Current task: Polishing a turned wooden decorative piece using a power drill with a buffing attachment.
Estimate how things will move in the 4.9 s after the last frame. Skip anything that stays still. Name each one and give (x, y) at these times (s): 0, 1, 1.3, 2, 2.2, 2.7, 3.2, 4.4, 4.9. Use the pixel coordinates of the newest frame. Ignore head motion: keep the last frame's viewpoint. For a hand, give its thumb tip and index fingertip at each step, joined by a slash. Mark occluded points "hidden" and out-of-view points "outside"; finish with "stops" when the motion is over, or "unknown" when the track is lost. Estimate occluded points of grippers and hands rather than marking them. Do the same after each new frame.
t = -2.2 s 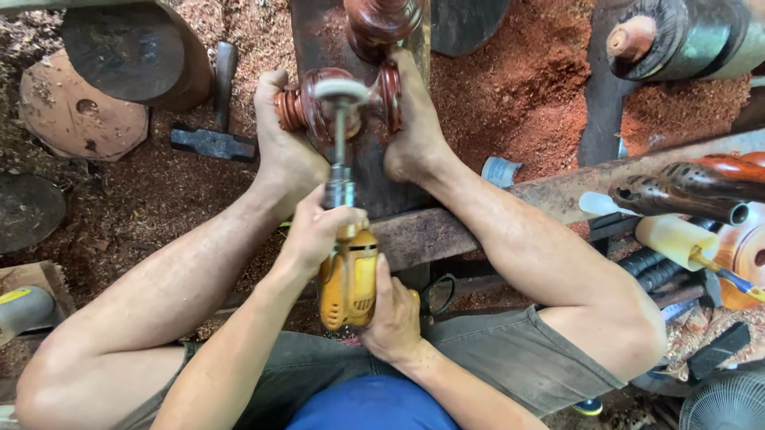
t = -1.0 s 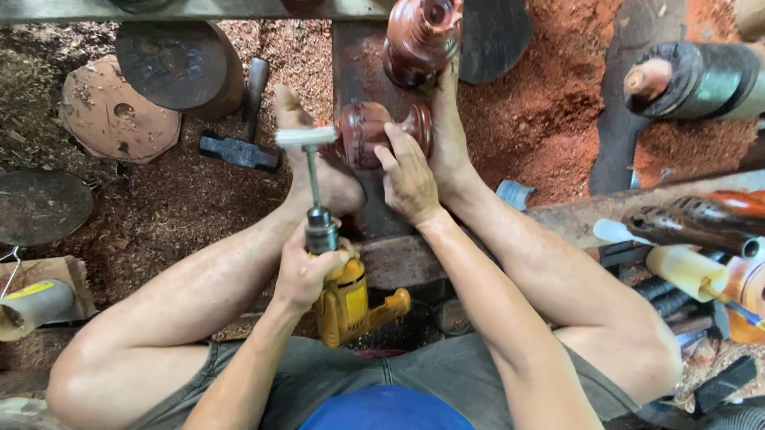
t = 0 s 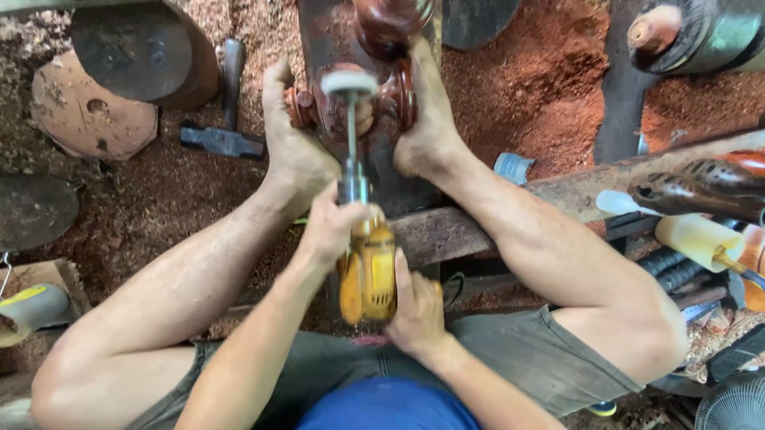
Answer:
yellow power drill with buffing wheel: (362, 233) (367, 243) (364, 238) (373, 235) (374, 212) (362, 225) (371, 237) (353, 247) (245, 304)
left hand: (369, 210)/(365, 194) (379, 217)/(375, 203) (371, 213)/(366, 205) (389, 211)/(381, 201) (387, 196)/(375, 185) (374, 202)/(367, 190) (389, 211)/(380, 195) (366, 226)/(357, 211) (249, 298)/(248, 264)
right hand: (390, 304)/(404, 253) (390, 309)/(411, 259) (388, 309)/(407, 258) (372, 308)/(407, 255) (362, 295)/(407, 243) (371, 294)/(399, 244) (373, 304)/(406, 255) (365, 314)/(389, 264) (355, 180)/(330, 84)

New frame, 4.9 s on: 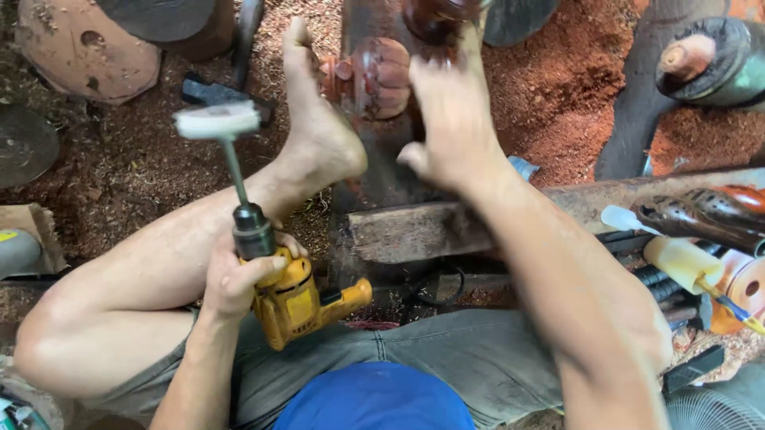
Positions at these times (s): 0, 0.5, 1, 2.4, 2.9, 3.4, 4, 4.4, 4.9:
yellow power drill with buffing wheel: (273, 269) (273, 261) (292, 289) (307, 251) (315, 256) (338, 262) (405, 218) (393, 211) (398, 208)
ribbed turned wooden piece: (382, 78) (396, 96) (394, 91) (382, 83) (360, 65) (389, 85) (392, 91) stops
left hand: (279, 262)/(278, 227) (278, 247)/(278, 218) (301, 275)/(298, 251) (315, 237)/(312, 221) (321, 242)/(320, 230) (347, 245)/(344, 227) (424, 193)/(413, 183) (413, 186)/(403, 172) (415, 186)/(404, 173)
right hand: (400, 157)/(401, 54) (404, 132)/(427, 65) (401, 125)/(402, 92) (418, 79)/(403, 67) (375, 101)/(394, 50) (441, 118)/(433, 72) (391, 287)/(439, 245) (390, 284)/(434, 239) (397, 283)/(434, 237)

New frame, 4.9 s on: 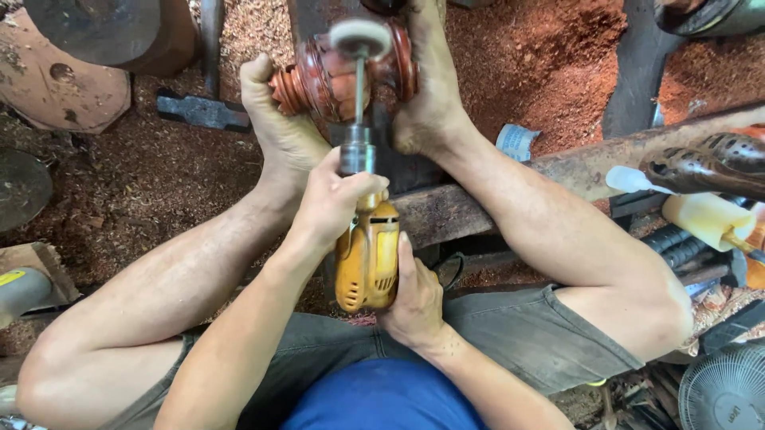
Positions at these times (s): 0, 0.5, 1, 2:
yellow power drill with buffing wheel: (365, 209) (365, 215) (315, 289) (371, 311)
left hand: (378, 183)/(366, 170) (377, 188)/(366, 172) (321, 284)/(325, 254) (232, 90)/(316, 74)
right hand: (380, 287)/(407, 238) (382, 293)/(406, 242) (428, 309)/(429, 255) (443, 243)/(461, 212)

